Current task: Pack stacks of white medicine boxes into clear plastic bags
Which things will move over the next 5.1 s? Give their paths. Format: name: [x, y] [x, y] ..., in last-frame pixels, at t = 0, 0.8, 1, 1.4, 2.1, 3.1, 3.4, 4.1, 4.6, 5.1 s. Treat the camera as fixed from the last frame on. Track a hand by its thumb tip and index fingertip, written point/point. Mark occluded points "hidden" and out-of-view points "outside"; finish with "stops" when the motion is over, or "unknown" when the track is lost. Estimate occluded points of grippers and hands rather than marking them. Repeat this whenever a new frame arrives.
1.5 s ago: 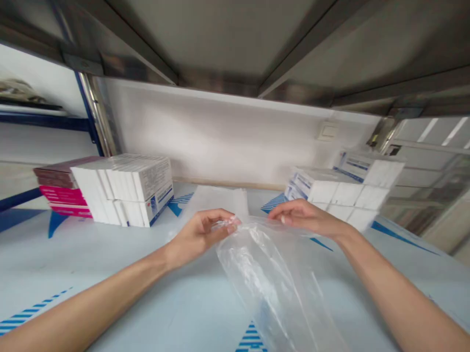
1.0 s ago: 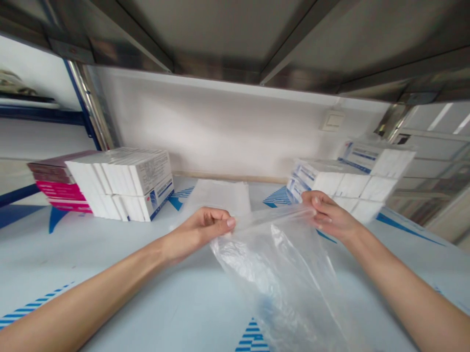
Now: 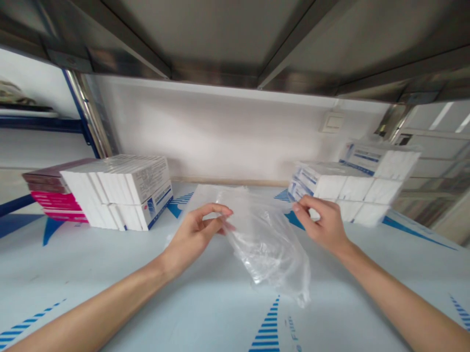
clear plastic bag: [268, 242] [264, 237] [258, 233] [254, 229] [246, 217] [254, 238] [257, 274] [217, 201] [216, 205] [215, 215]
left hand: [230, 216]/[231, 216] [240, 244]/[247, 224] [235, 242]/[244, 231] [214, 226]/[220, 227] [204, 215]/[205, 218] [203, 202]/[219, 217] [227, 224]/[216, 216] [205, 179]/[205, 177] [202, 194]/[203, 181] [213, 194]/[214, 184]
right hand: [293, 204]/[303, 217] [268, 237]/[263, 222] [266, 243]/[259, 230] [284, 230]/[292, 221] [283, 214]/[280, 198] [293, 194]/[291, 188] [280, 213]/[263, 195] [242, 182]/[239, 174] [241, 194]/[241, 180] [212, 197]/[223, 188]

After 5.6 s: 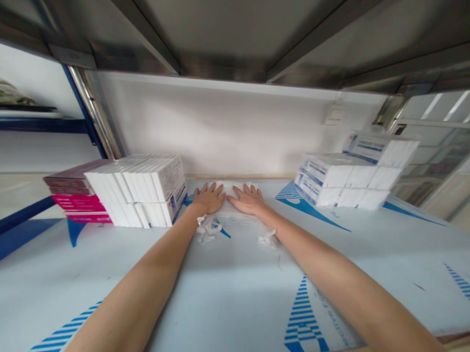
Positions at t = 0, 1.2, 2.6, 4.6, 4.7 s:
clear plastic bag: [231, 211] [240, 199] [252, 193] hidden [227, 197]
pile of clear plastic bags: [231, 214] [231, 214] [231, 214] hidden [226, 200]
stack of white and blue medicine boxes: [380, 149] [380, 149] [306, 156] [292, 184] [292, 184]
clear plastic bag: [380, 146] [380, 146] [301, 154] [287, 183] [288, 184]
left hand: [225, 193]/[222, 185] [255, 171]/[254, 168] [271, 229]/[280, 209] unknown
right hand: [226, 195]/[233, 186] [256, 181]/[250, 181] [326, 152]/[332, 127] [309, 177]/[310, 166] [309, 177]/[310, 166]

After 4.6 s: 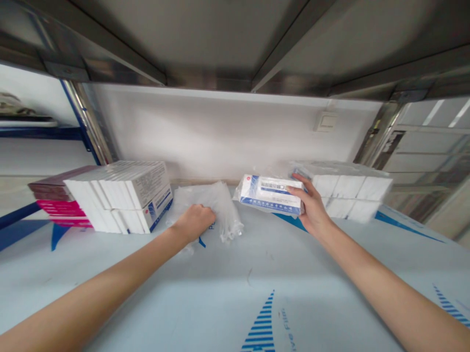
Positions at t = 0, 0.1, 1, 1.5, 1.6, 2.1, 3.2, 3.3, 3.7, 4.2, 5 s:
stack of white and blue medicine boxes: [272, 194] [272, 194] [251, 254] [249, 266] [249, 263] [245, 263] [248, 267] [248, 267] [247, 262] [243, 260] [245, 257]
clear plastic bag: [269, 193] [269, 193] [252, 249] [249, 261] [249, 260] [245, 260] [247, 272] [251, 273] [243, 272] [242, 279] [242, 277]
right hand: [286, 188]/[292, 175] [286, 188]/[291, 175] [282, 260]/[256, 206] [268, 256]/[247, 212] [266, 255]/[246, 218] [260, 249]/[248, 235] [272, 232]/[269, 235] [286, 212]/[286, 236] [278, 227]/[283, 245] [275, 298]/[318, 289] [267, 281]/[252, 222]

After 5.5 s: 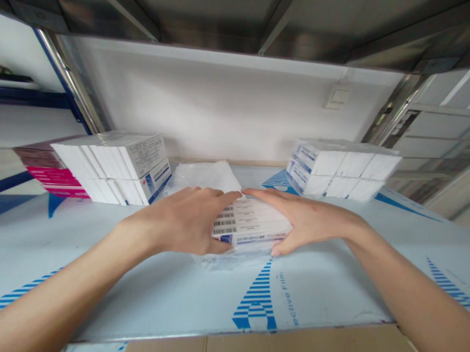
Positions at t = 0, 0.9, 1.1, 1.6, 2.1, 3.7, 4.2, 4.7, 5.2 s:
stack of white and blue medicine boxes: [246, 223] [252, 223] [257, 215] [284, 183] [276, 161] [75, 132] [76, 121] stops
clear plastic bag: [241, 246] [249, 247] [249, 243] [248, 232] [248, 232] [248, 232] [248, 232] [251, 238] [245, 248]
left hand: [231, 245]/[243, 194] [236, 245]/[256, 199] [245, 233]/[258, 200] [246, 232]/[240, 154] [236, 187]/[241, 183] [97, 157]/[41, 124] [154, 196]/[165, 180] [228, 208]/[222, 216] [215, 210]/[216, 214]
right hand: [278, 254]/[247, 189] [277, 243]/[253, 189] [273, 239]/[248, 190] [299, 198]/[283, 170] [288, 142]/[274, 148] [31, 82]/[77, 109] [164, 145]/[157, 149] [251, 213]/[232, 197] [242, 217]/[245, 222]

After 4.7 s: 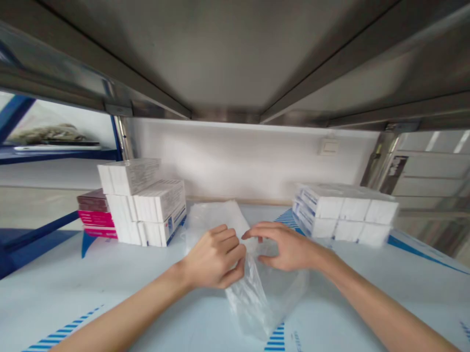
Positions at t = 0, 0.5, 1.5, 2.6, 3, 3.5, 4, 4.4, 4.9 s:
clear plastic bag: [263, 288] [257, 301] [286, 264] [276, 258] [258, 269] [245, 261] [241, 257] [245, 251] [245, 251]
left hand: [242, 256]/[236, 264] [231, 258]/[231, 261] [252, 283]/[255, 278] [233, 240]/[223, 249] [229, 232]/[217, 225] [220, 225]/[215, 226] [225, 233]/[218, 221] [222, 231]/[221, 224] [221, 231]/[222, 223]
right hand: [262, 260]/[245, 243] [254, 266]/[258, 271] [284, 220]/[292, 228] [307, 218]/[309, 215] [291, 220]/[294, 220] [296, 221]/[299, 211] [297, 218]/[300, 210] [302, 216]/[304, 207] [304, 207]/[298, 209]

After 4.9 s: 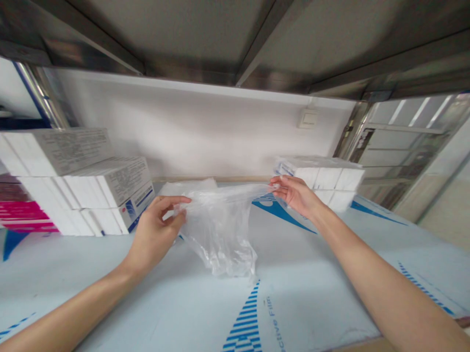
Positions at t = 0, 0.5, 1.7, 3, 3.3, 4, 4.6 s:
clear plastic bag: [222, 227] [225, 225] [230, 233] [222, 236] [225, 238] [229, 209] [230, 216]
left hand: [189, 210]/[191, 201] [189, 208]/[191, 202] [198, 208]/[196, 208] [197, 203]/[188, 204] unknown
right hand: [280, 177]/[275, 180] [275, 179]/[277, 179] [275, 174]/[280, 169] [272, 180]/[270, 169] [274, 178]/[276, 168] [283, 165]/[280, 187] [232, 217]/[233, 222]

